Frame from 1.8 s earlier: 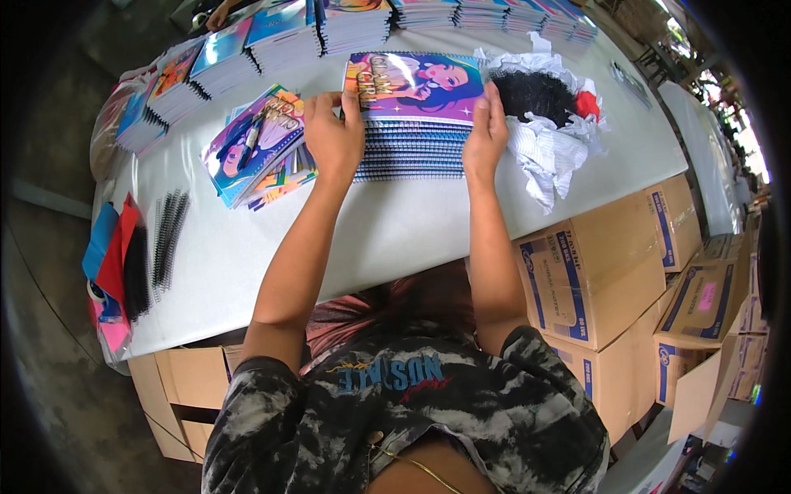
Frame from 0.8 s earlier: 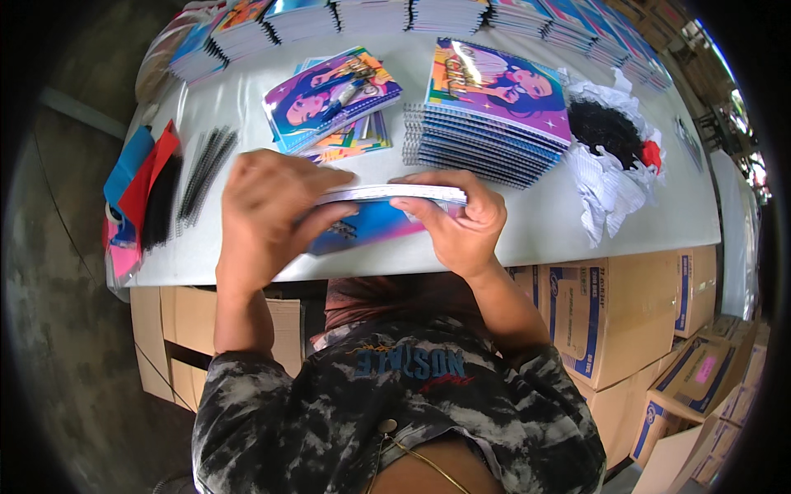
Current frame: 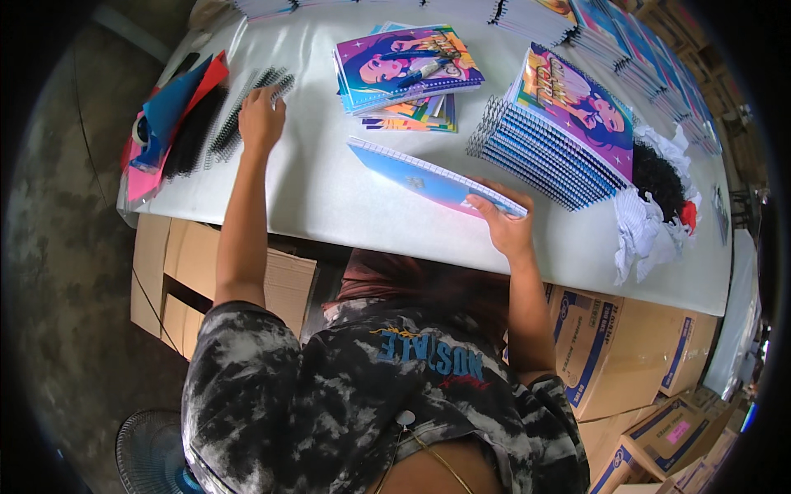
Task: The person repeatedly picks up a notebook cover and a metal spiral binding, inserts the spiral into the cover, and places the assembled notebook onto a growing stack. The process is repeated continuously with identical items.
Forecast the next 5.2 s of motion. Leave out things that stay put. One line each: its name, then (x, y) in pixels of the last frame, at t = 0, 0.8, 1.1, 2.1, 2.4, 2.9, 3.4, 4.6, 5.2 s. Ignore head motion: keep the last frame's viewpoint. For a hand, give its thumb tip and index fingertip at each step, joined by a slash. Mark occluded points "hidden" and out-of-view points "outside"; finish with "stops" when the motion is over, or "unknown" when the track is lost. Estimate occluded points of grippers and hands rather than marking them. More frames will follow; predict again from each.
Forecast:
purple Glam Girl notebook: (430, 183) (445, 169) (451, 162) (440, 179) (437, 181) (432, 194) (413, 214) (416, 202) (430, 206)
black metal spiral coil: (253, 111) (255, 102) (362, 115) (357, 121) (349, 125) (342, 123) (331, 154) (376, 154) (376, 151)
left hand: (285, 103)/(283, 91) (264, 76)/(260, 80) (363, 115)/(357, 135) (362, 132)/(369, 116) (363, 129)/(371, 112) (390, 223)/(377, 153) (379, 206)/(329, 126) (409, 235)/(382, 141) (428, 261)/(443, 198)
right hand: (469, 200)/(468, 183) (487, 185)/(487, 164) (490, 181)/(490, 160) (477, 196)/(475, 175) (474, 201)/(472, 178) (466, 214)/(462, 189) (448, 225)/(439, 204) (430, 220)/(432, 192) (417, 231)/(424, 186)

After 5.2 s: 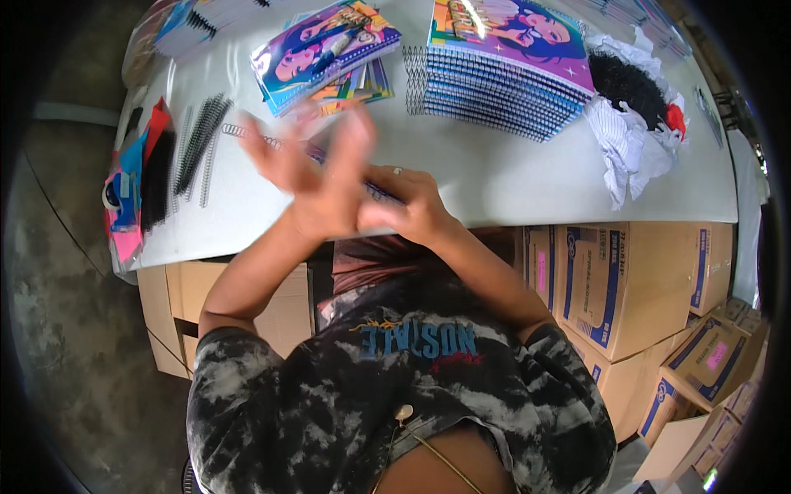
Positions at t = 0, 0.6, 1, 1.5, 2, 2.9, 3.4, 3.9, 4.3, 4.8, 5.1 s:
purple Glam Girl notebook: (368, 188) (412, 220) (395, 187) (521, 30) (509, 34) stops
purple Glam Girl notebook: (325, 51) (325, 51) (325, 51) (325, 51) (323, 47) (274, 55) (374, 156) (381, 160) (382, 152) (386, 151) (393, 141)
black metal spiral coil: (309, 151) (396, 130) (436, 148) (514, 66) (500, 67) stops
black metal spiral coil: hidden hidden hidden hidden hidden hidden hidden hidden (203, 160) (196, 166) (261, 181)
left hand: (394, 241)/(391, 173) (351, 141)/(361, 127) (377, 135)/(378, 110) (457, 16)/(425, 4) (375, 59)/(353, 37) (226, 87)/(211, 63) (330, 167)/(310, 133) (336, 171)/(328, 150) (230, 152)/(219, 143) (190, 149)/(189, 146) (251, 128)/(278, 127)
right hand: (367, 216)/(356, 170) (409, 148)/(403, 135) (408, 149)/(424, 131) (584, 79)/(609, 82) (588, 108)/(624, 105) (474, 134)/(495, 92) (416, 170)/(422, 152) (411, 171)/(416, 153) (422, 158)/(417, 138) (430, 154)/(423, 134) (441, 145)/(437, 123)

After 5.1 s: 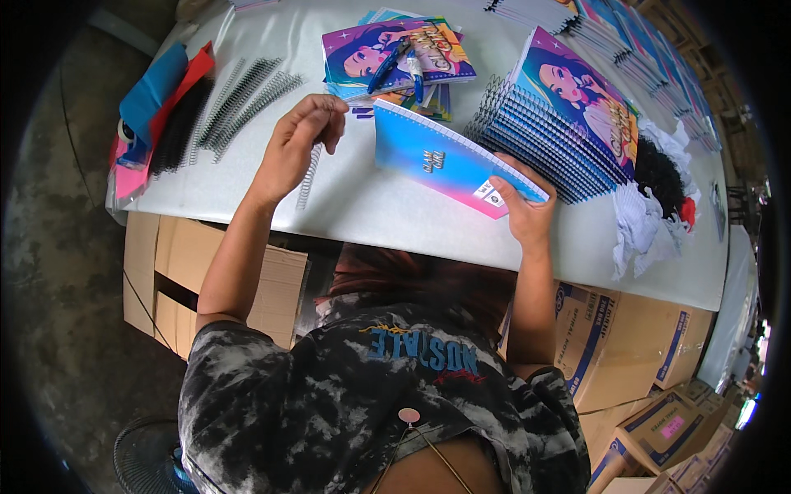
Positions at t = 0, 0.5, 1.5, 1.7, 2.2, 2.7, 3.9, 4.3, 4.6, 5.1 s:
purple Glam Girl notebook: (450, 161) (449, 166) (444, 179) (444, 181) (442, 186) (441, 186) (424, 205) (431, 203) (424, 209) (410, 201)
black metal spiral coil: (314, 158) (352, 107) (354, 123) (321, 127) (287, 155) (341, 129) (320, 121) (310, 124) (306, 132) (337, 121)
left hand: (319, 99)/(343, 108) (358, 100)/(352, 135) (358, 117)/(367, 116) (358, 130)/(360, 122) (350, 132)/(360, 131) (358, 139)/(362, 120) (363, 183)/(300, 87) (386, 237)/(373, 152) (384, 209)/(347, 137) (396, 215)/(354, 138)
right hand: (493, 180)/(496, 159) (489, 190)/(491, 167) (482, 199)/(483, 176) (483, 202)/(481, 179) (483, 206)/(481, 183) (475, 204)/(472, 181) (453, 219)/(446, 199) (442, 216)/(443, 189) (443, 219)/(432, 195) (423, 219)/(417, 194)

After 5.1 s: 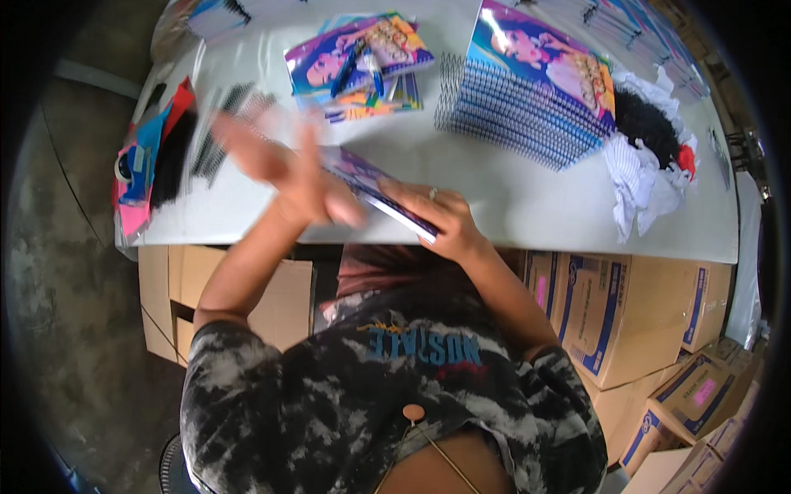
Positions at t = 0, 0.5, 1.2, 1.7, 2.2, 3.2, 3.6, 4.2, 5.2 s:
purple Glam Girl notebook: (377, 194) (370, 167) (429, 233) (427, 207) (515, 89) (540, 52) stops
purple Glam Girl notebook: (358, 58) (358, 58) (358, 58) (358, 58) (358, 57) (358, 54) (333, 35) (405, 169) (433, 174)
black metal spiral coil: (290, 133) (337, 143) (465, 171) (478, 175) (512, 104) (548, 17) stops
left hand: (372, 210)/(312, 145) (411, 274)/(411, 207) (387, 184)/(397, 156) (415, 164)/(426, 147) (453, 40)/(446, 30) (348, 93)/(344, 67) (271, 64)/(268, 53) (357, 178)/(354, 157) (270, 89)/(259, 83)
right hand: (400, 209)/(385, 185) (393, 209)/(389, 169) (425, 195)/(423, 150) (433, 177)/(453, 161) (643, 140)/(660, 123) (624, 178)/(628, 170) (546, 154)/(556, 135) (437, 179)/(437, 165) (479, 188)/(473, 170)

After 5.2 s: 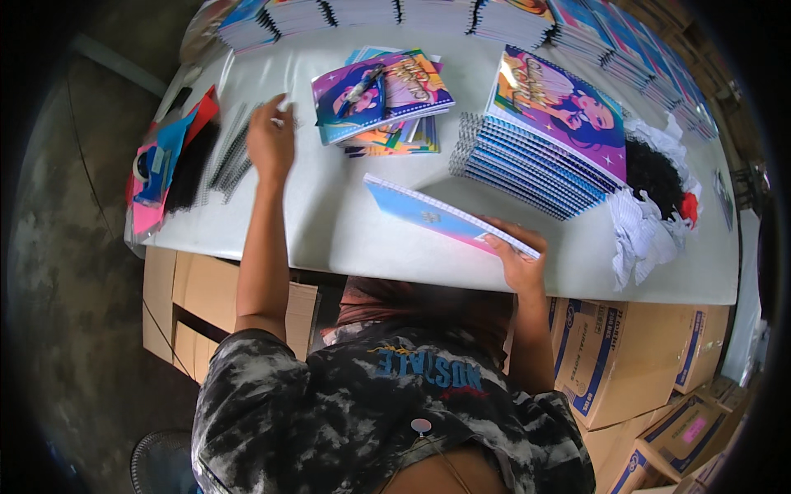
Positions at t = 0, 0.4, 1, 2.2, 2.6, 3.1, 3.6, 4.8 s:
purple Glam Girl notebook: (445, 219) (437, 216) (441, 196) (435, 206) (419, 225) (386, 240) (423, 208) (428, 216)
black metal spiral coil: hidden (238, 153) (350, 151) (347, 160) (315, 168) (265, 197) (343, 159) (338, 159)
left hand: (296, 113)/(287, 106) (250, 142)/(239, 148) (343, 157)/(344, 176) (356, 172)/(358, 141) (373, 241)/(321, 162) (338, 159)/(337, 148) (347, 162)/(349, 159) (366, 178)/(353, 114)
right hand: (487, 236)/(483, 219) (478, 229)/(474, 208) (482, 213)/(482, 192) (473, 224)/(468, 204) (459, 237)/(449, 218) (416, 269)/(403, 257) (465, 224)/(463, 202) (462, 233)/(455, 212)

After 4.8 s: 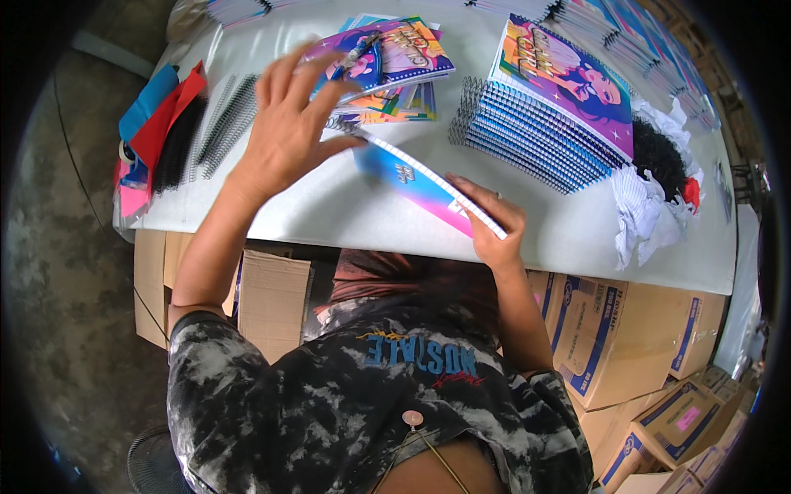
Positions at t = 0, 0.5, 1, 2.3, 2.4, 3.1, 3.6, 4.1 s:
purple Glam Girl notebook: (426, 185) (418, 206) (403, 210) (382, 160) (394, 169) (393, 235) (401, 224) (607, 39)
black metal spiral coil: (331, 123) (292, 138) (284, 151) (347, 131) (372, 149) (502, 208) (449, 189) (580, 72)
left hand: (361, 144)/(348, 76) (374, 248)/(356, 171) (376, 225)/(318, 132) (418, 270)/(415, 189) (426, 270)/(429, 209) (344, 193)/(347, 171) (389, 175)/(397, 160) (494, 11)/outside
right hand: (463, 202)/(457, 180) (432, 219)/(427, 196) (427, 213)/(413, 195) (404, 216)/(408, 177) (403, 216)/(411, 174) (376, 203)/(374, 175) (406, 185)/(421, 167) (666, 138)/(682, 131)

